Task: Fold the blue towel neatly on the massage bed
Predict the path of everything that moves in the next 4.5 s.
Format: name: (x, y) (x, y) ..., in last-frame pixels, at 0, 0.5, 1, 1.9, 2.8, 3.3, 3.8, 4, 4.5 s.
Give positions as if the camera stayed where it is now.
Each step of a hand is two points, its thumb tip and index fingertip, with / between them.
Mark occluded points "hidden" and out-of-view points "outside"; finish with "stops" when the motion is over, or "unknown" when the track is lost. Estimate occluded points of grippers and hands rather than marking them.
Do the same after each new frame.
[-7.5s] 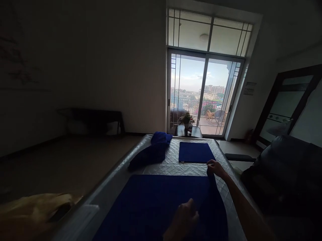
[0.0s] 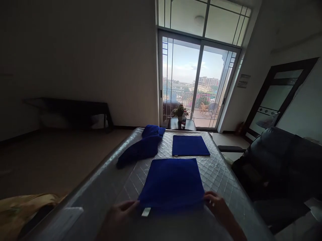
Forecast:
blue towel: (173, 183) (173, 190) (172, 190) stops

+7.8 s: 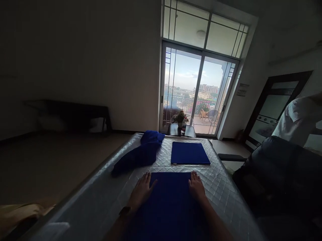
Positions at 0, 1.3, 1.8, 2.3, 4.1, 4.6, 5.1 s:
right hand: (190, 181)/(192, 172) (191, 181)/(193, 172) (192, 187)/(194, 177) (192, 193)/(193, 182) (200, 229)/(201, 211) (194, 204)/(193, 191) (193, 202)/(195, 190)

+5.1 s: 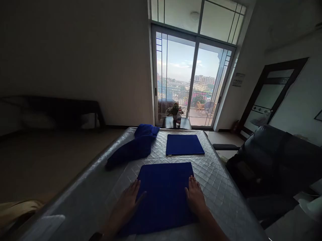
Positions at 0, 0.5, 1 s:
left hand: (145, 191)/(143, 181) (140, 193)/(137, 184) (187, 171)/(186, 165)
right hand: (186, 189)/(189, 178) (184, 169)/(187, 162) (185, 171)/(186, 164)

